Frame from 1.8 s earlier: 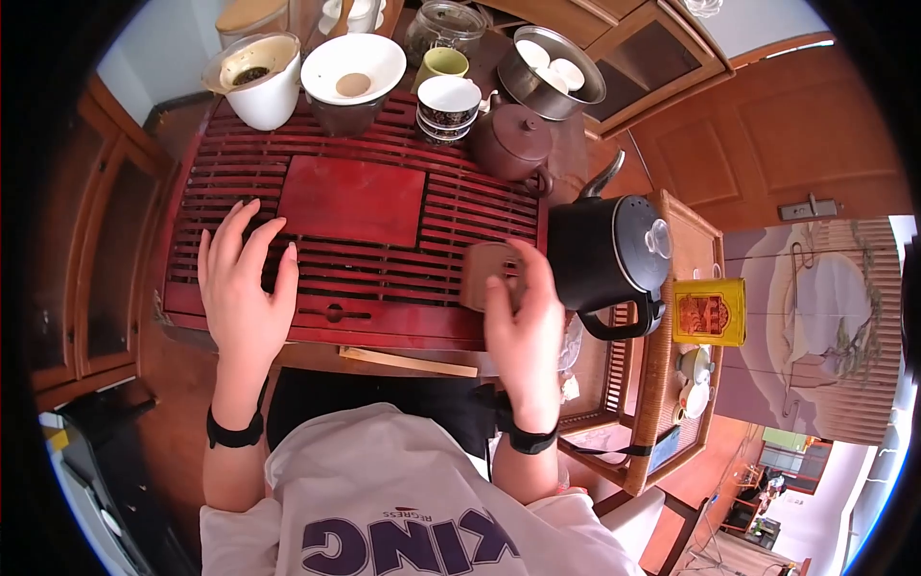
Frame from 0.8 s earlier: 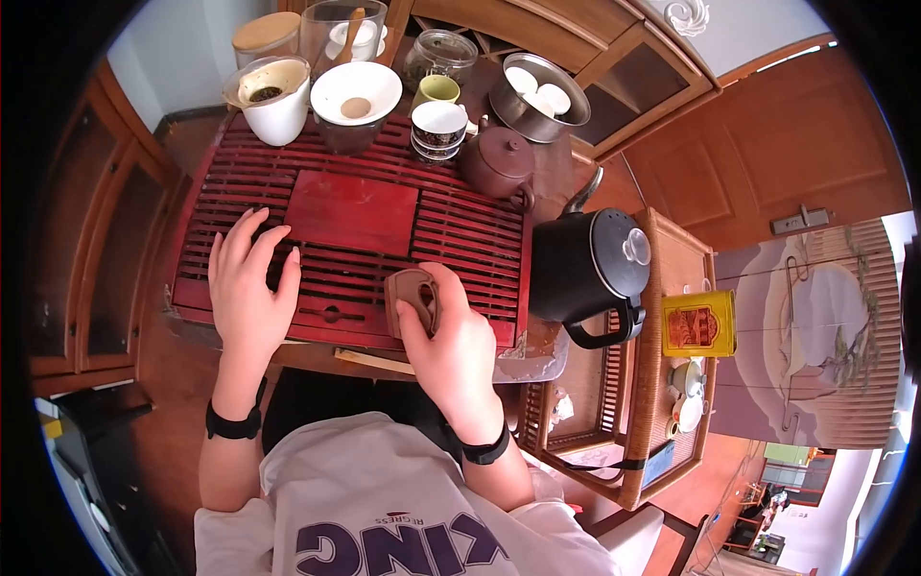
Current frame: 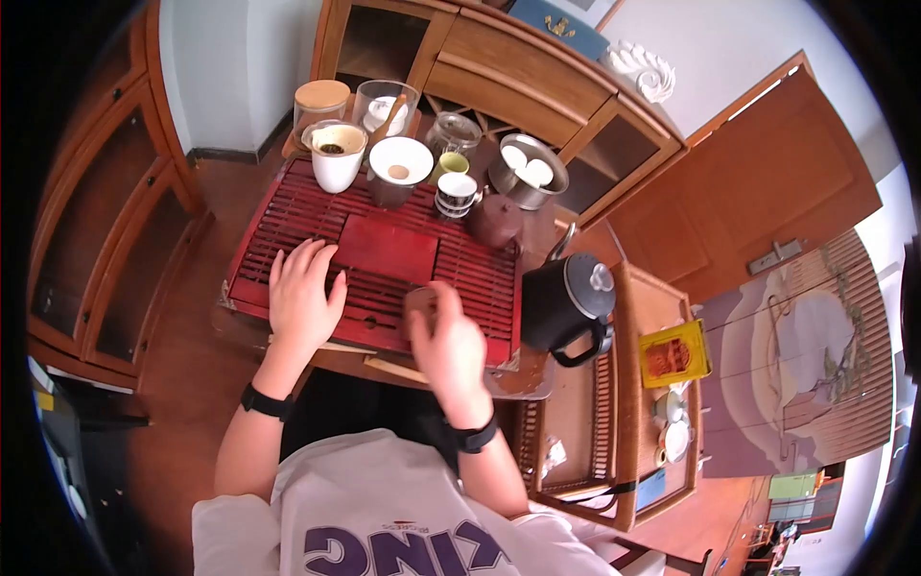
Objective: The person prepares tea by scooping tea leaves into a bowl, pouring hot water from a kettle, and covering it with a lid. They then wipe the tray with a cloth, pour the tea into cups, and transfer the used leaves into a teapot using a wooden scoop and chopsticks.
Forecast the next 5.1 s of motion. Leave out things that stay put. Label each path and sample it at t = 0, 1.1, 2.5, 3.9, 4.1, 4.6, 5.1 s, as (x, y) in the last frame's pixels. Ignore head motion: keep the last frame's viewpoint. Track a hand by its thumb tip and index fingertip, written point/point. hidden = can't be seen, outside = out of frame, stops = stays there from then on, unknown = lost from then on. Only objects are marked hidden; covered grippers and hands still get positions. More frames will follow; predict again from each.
folded brown tea cloth: (420, 310) (411, 297) (500, 316) (500, 303) (522, 315) (410, 292) (511, 315)
right hand: (422, 312)/(441, 283) (415, 301)/(434, 269) (499, 315)/(517, 293) (499, 301)/(514, 280) (522, 313)/(538, 293) (414, 293)/(428, 267) (510, 310)/(525, 293)

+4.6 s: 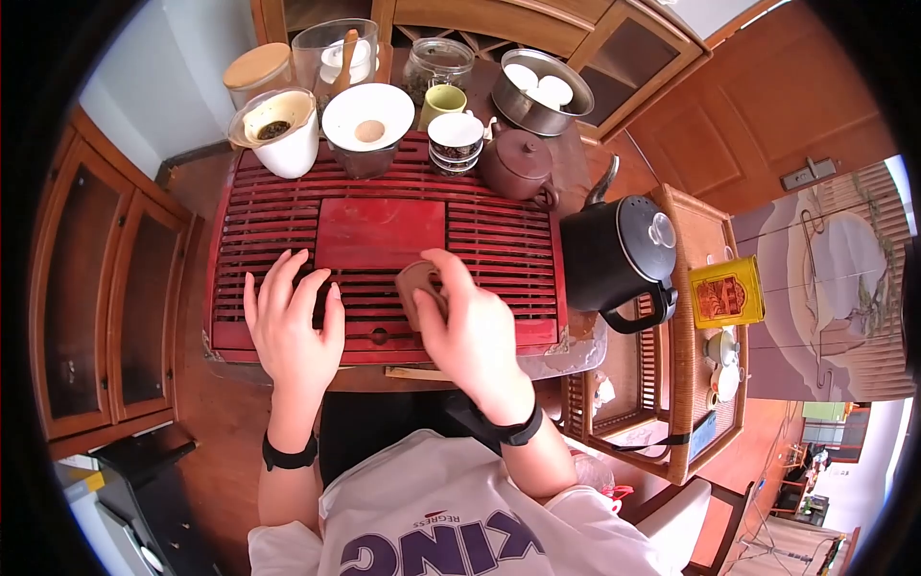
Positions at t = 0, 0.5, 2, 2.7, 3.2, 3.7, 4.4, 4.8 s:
folded brown tea cloth: (420, 292) (554, 289) (543, 289) (462, 279) (494, 280) (541, 288) (385, 298) (433, 289)
right hand: (426, 292)/(437, 253) (552, 284)/(568, 258) (540, 286)/(556, 258) (463, 279)/(477, 244) (491, 278)/(510, 246) (539, 288)/(555, 258) (392, 311)/(405, 255) (445, 333)/(445, 242)

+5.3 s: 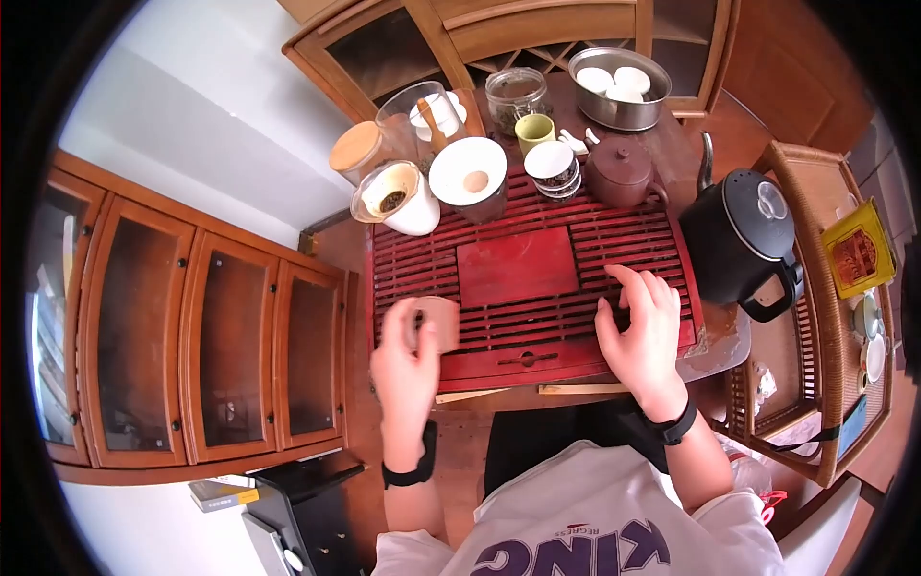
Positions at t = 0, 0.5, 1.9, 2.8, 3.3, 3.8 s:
folded brown tea cloth: (435, 324) (532, 308) (362, 336) (366, 290) (414, 285) (389, 282)
left hand: (432, 324)/(415, 300) (526, 312)/(506, 298) (359, 335)/(346, 328) (360, 286)/(346, 285) (401, 286)/(395, 280) (382, 279)/(379, 278)
right hand: (609, 303)/(613, 265) (602, 302)/(607, 298) stops

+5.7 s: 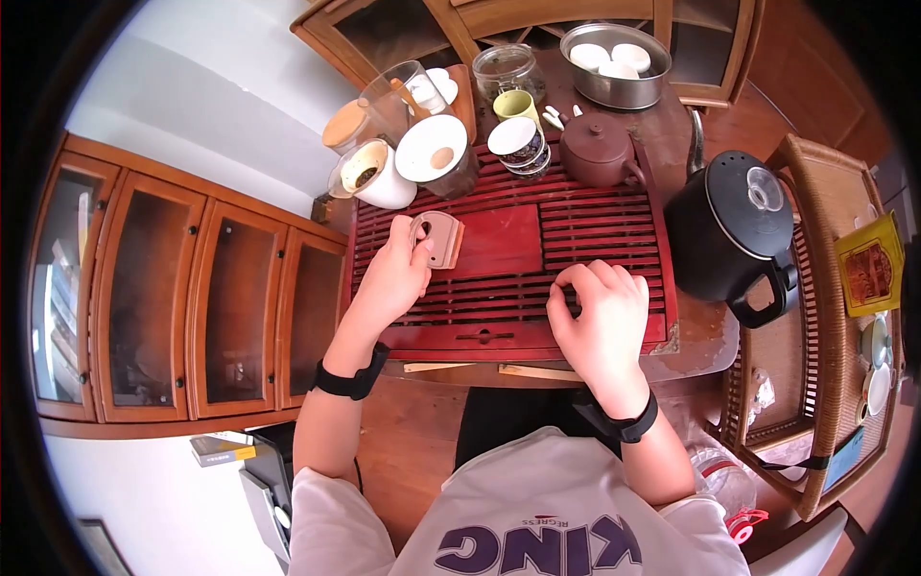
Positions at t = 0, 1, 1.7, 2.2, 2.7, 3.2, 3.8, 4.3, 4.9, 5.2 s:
folded brown tea cloth: (437, 239) (424, 238) (478, 242) (410, 246) (410, 261) (473, 242) (428, 243) (522, 255) (543, 229) (536, 233)
left hand: (428, 242)/(420, 240) (416, 239)/(407, 241) (465, 247)/(453, 247) (404, 250)/(392, 249) (398, 265)/(387, 261) (462, 247)/(447, 236) (417, 249)/(404, 251) (503, 271)/(494, 256) (461, 298)/(449, 262) (464, 299)/(449, 258)

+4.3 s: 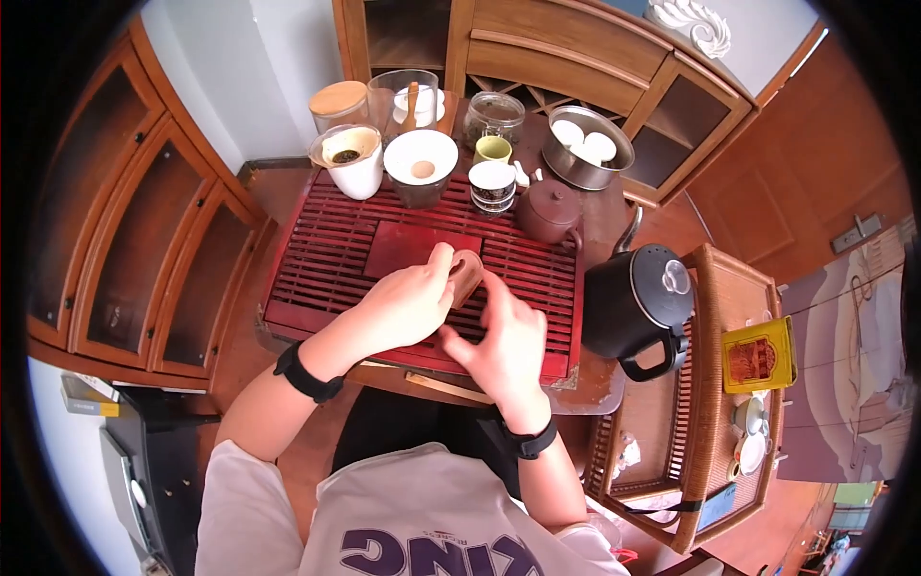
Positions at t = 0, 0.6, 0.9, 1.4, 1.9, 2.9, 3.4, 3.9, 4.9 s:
folded brown tea cloth: (465, 276) (488, 261) (477, 262) (497, 262) (462, 251) (500, 255) (436, 256) (538, 267) (569, 270)
left hand: (444, 285)/(440, 270) (395, 300)/(394, 263) stops
right hand: (450, 330)/(485, 279) (485, 269)/(497, 269) (476, 268)/(492, 241) (499, 268)/(512, 235) (460, 260)/(472, 220) (484, 274)/(494, 242) (443, 265)/(432, 249) (532, 275)/(527, 263) (575, 285)/(569, 261)

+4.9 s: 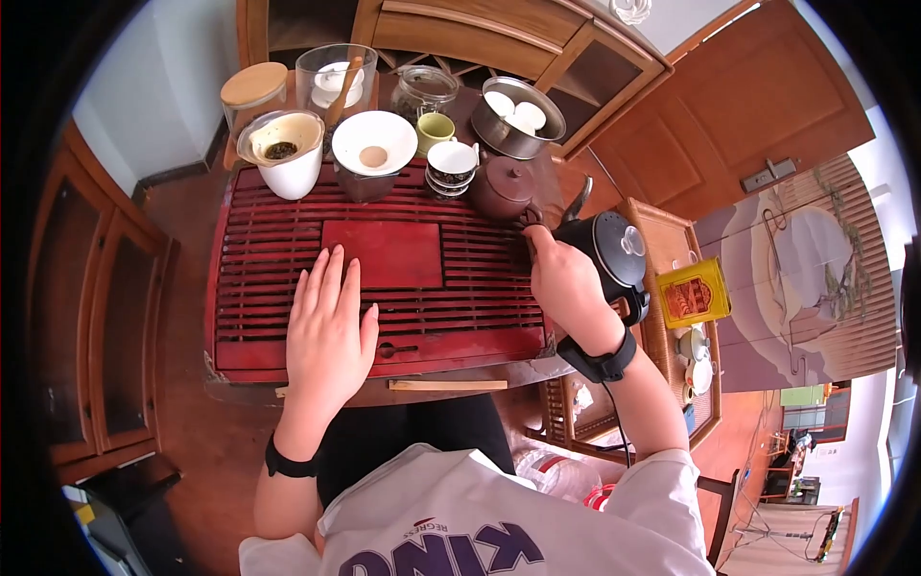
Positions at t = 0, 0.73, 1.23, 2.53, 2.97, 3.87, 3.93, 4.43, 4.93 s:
folded brown tea cloth: (531, 245) (503, 267) (437, 234) (421, 313) (441, 381) (467, 334) (496, 333) (473, 344) (538, 346)
right hand: (539, 259)/(530, 236) (518, 301)/(512, 254) (462, 256)/(448, 243) (451, 333)/(444, 321) (475, 394)/(465, 382) (482, 347)/(479, 325) (511, 341)/(511, 321) (486, 349)/(486, 330) (542, 349)/(543, 320)

